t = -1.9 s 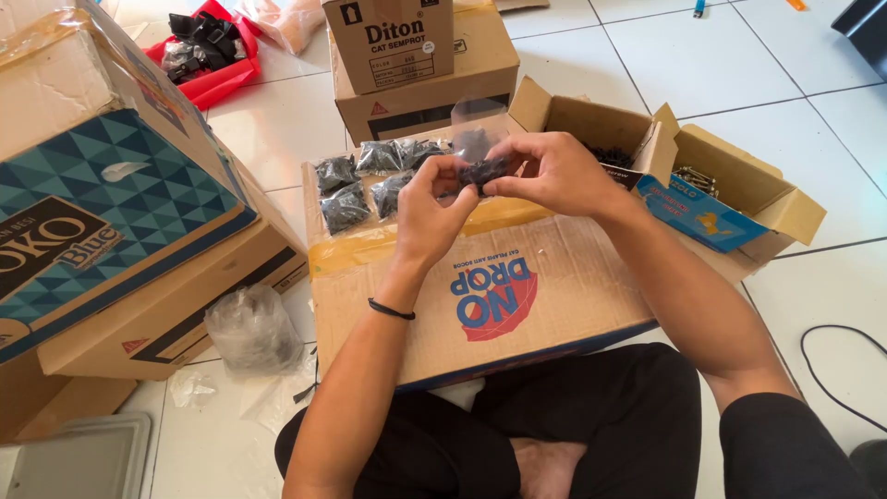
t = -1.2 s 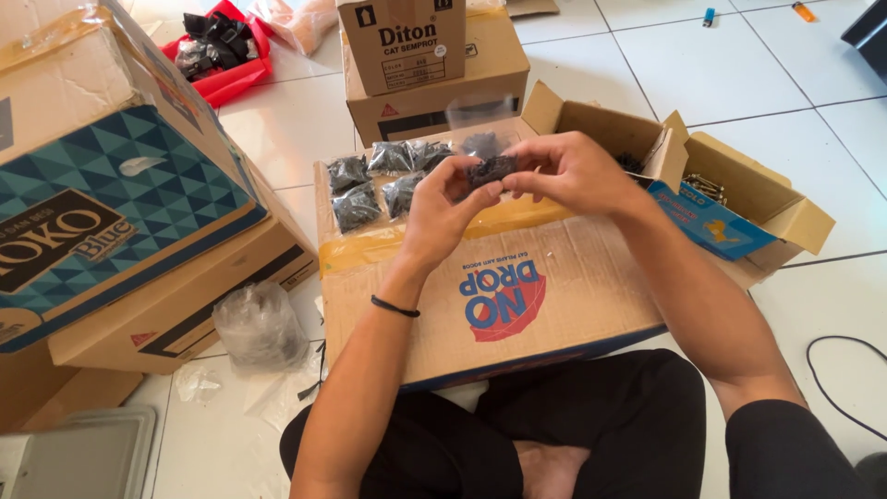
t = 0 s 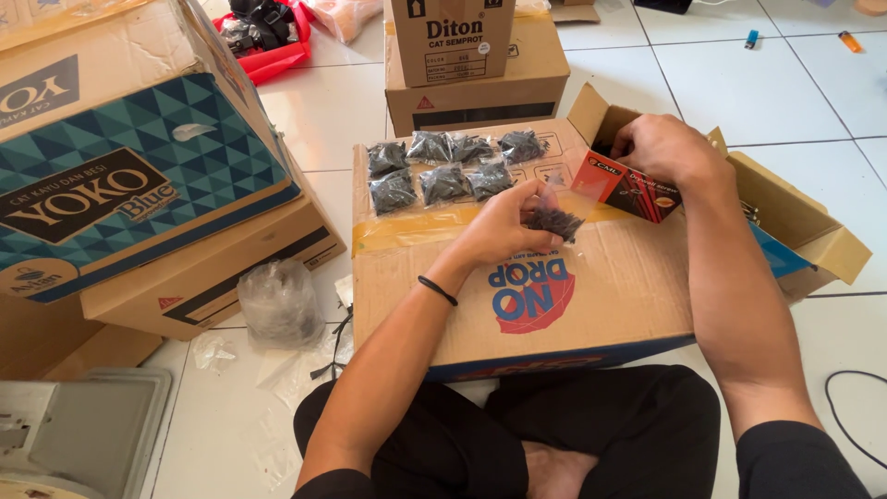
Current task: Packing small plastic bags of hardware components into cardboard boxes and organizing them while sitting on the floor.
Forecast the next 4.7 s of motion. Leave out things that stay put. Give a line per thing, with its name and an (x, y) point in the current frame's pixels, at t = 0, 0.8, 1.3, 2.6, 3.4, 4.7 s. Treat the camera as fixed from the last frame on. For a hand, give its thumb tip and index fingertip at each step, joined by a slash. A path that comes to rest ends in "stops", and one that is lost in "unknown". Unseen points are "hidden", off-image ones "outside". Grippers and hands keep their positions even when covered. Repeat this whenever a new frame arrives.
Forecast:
small clear bag of black screws: (556, 216) (551, 212) (552, 209) (539, 199) (534, 178) (543, 213)
left hand: (559, 246)/(557, 208) (562, 238)/(555, 202) (562, 231)/(562, 205) (555, 225)/(544, 198) (547, 206)/(539, 177) (557, 231)/(535, 217)
right hand: (609, 169)/(617, 165) (616, 145)/(620, 154) (618, 133)/(620, 139) (561, 198)/(552, 182) (548, 204)/(545, 182) (608, 109)/(594, 113)

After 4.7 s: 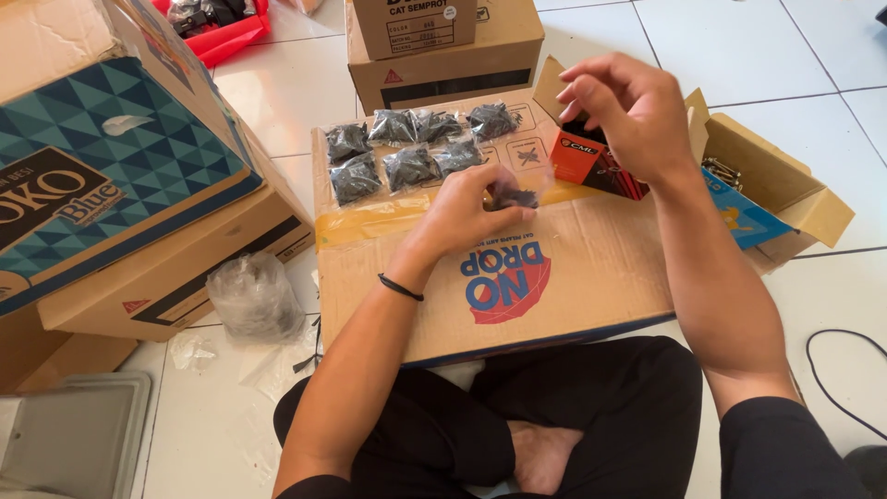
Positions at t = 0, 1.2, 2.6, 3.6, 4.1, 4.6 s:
small clear bag of black screws: (516, 195) (518, 203) (511, 263) (527, 273) (525, 266) (526, 265)
left hand: (531, 214)/(508, 200) (532, 227)/(523, 193) (536, 288)/(525, 240) (517, 268)/(512, 256) (522, 286)/(513, 240) (523, 281)/(515, 243)
right hand: (576, 79)/(563, 84) (590, 133)/(584, 133) (566, 229)/(556, 195) (541, 271)/(546, 257) (532, 293)/(534, 234) (526, 301)/(555, 279)

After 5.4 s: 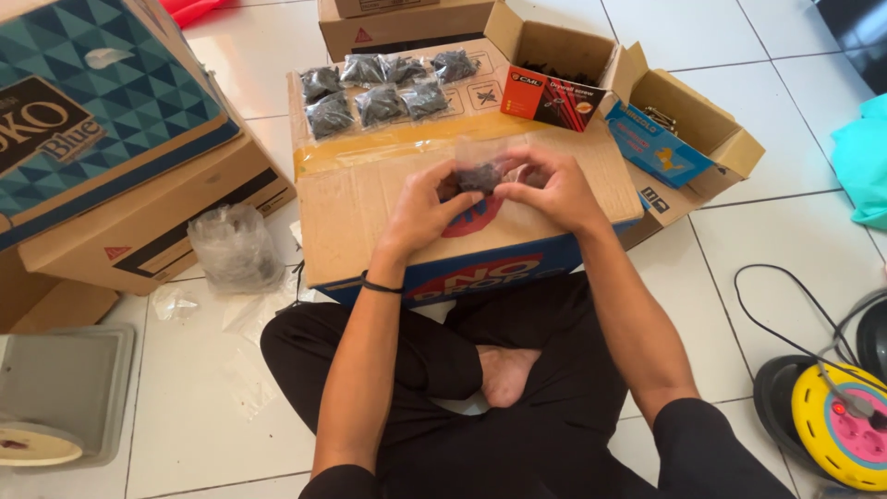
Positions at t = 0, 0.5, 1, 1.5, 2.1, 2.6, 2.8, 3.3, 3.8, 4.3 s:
left hand: (484, 198)/(481, 166) (483, 199)/(482, 173) (484, 200)/(481, 176) (484, 200)/(483, 177) (481, 198)/(478, 171) (482, 195)/(478, 173) (485, 200)/(477, 168) (476, 176)/(471, 167) (473, 176)/(459, 182) (471, 214)/(469, 182)
right hand: (493, 195)/(497, 164) (560, 79)/(556, 80) (557, 84)/(549, 82) (539, 86)/(545, 84) (555, 55)/(556, 60) (501, 118)/(508, 116) (517, 146)/(500, 129) (486, 181)/(489, 172) (491, 171)/(510, 164) (479, 205)/(482, 175)

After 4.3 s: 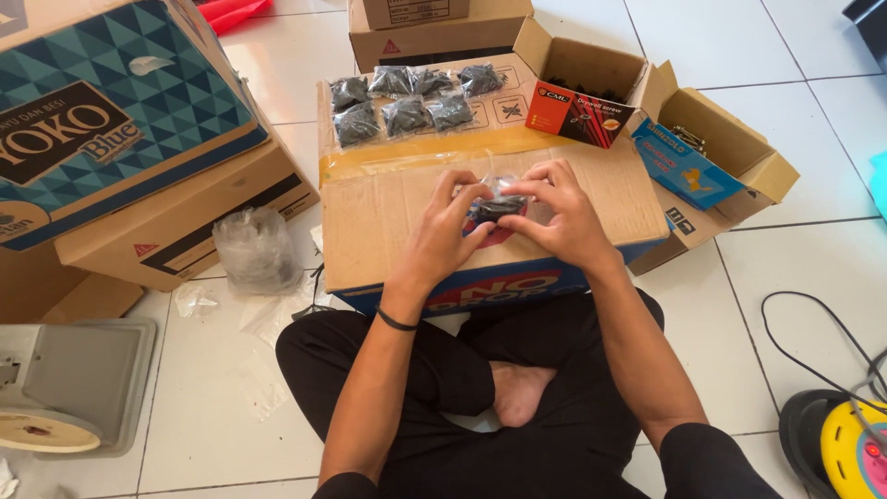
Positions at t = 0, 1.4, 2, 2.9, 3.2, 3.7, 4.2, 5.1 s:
small clear bag of black screws: (498, 205) (382, 85) stops
left hand: (490, 228)/(490, 196) (388, 90)/(375, 92) (344, 138)/(347, 114) (440, 125)/(441, 85) (453, 132)/(456, 103) (455, 92)/(436, 71) (498, 91)/(486, 81) (320, 373)/(302, 349)
right hand: (499, 219)/(504, 189) (506, 199)/(507, 165) (510, 201)/(507, 176) (511, 200)/(508, 179) (510, 200)/(509, 181) (513, 199)/(510, 182) (515, 199)/(510, 188) (514, 201)/(509, 196)

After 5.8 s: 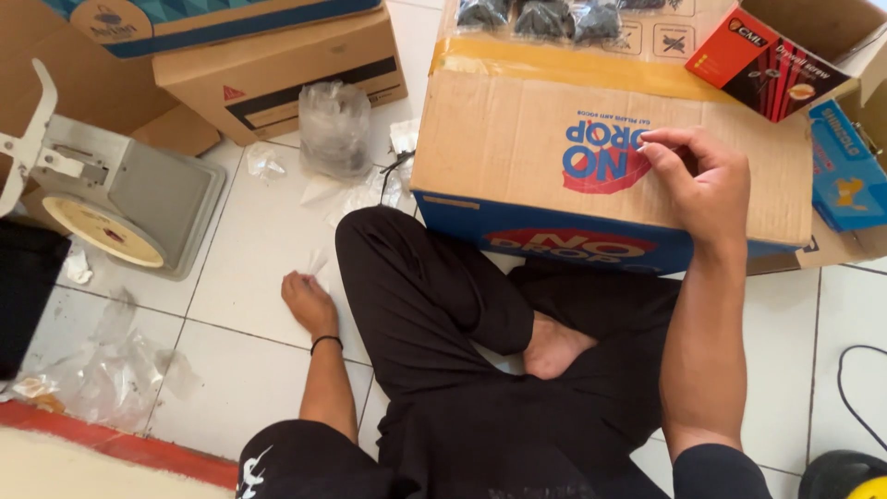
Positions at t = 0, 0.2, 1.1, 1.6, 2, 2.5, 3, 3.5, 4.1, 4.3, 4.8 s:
empty small clear plastic bag: (313, 266) (302, 205) (685, 139) (697, 29) (723, 40) (738, 16) (745, 17) (731, 32) (716, 23) (713, 31) (703, 36)
open red cardboard box of screws: (783, 49) (783, 49) (783, 49) (783, 49) (783, 49) (791, 39) (819, 6) (814, 18) (830, 12) stops
left hand: (306, 281)/(310, 282) (310, 224)/(275, 209) (629, 142)/(656, 94) (618, 38)/(590, 54) (630, 62)/(622, 37) (619, 40)/(603, 39) (623, 38)/(608, 38) (624, 52)/(628, 25) (622, 60)/(614, 12) (632, 33)/outside (661, 86)/(646, 64)
right hand: (653, 145)/(644, 140) (653, 146)/(645, 141) (669, 141)/(671, 135) (671, 53)/(660, 60) (664, 61)/(672, 80) (779, 64)/(822, 34) (793, 55)/(821, 67) (791, 31)/(839, 11) (669, 52)/(681, 59) (669, 56)/(692, 68) (645, 78)/(660, 78)

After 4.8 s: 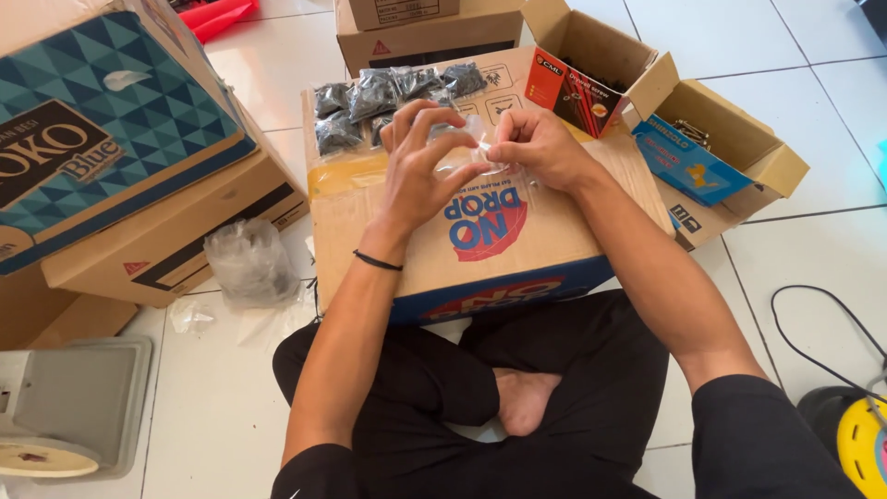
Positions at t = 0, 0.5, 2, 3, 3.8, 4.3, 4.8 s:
empty small clear plastic bag: (473, 147) (466, 127) (465, 160) (457, 134) (446, 117) (448, 116) (441, 120)
left hand: (492, 162)/(474, 150) (477, 147)/(472, 152) (454, 161)/(453, 142) (432, 122)/(436, 125) (422, 116)/(427, 118) (426, 120)/(430, 122) (417, 117)/(424, 125)
right hand: (483, 155)/(497, 149) (491, 125)/(504, 132) (477, 165)/(460, 133) (508, 127)/(483, 145) (528, 121)/(482, 109) (510, 144)/(477, 98) (510, 159)/(471, 102)

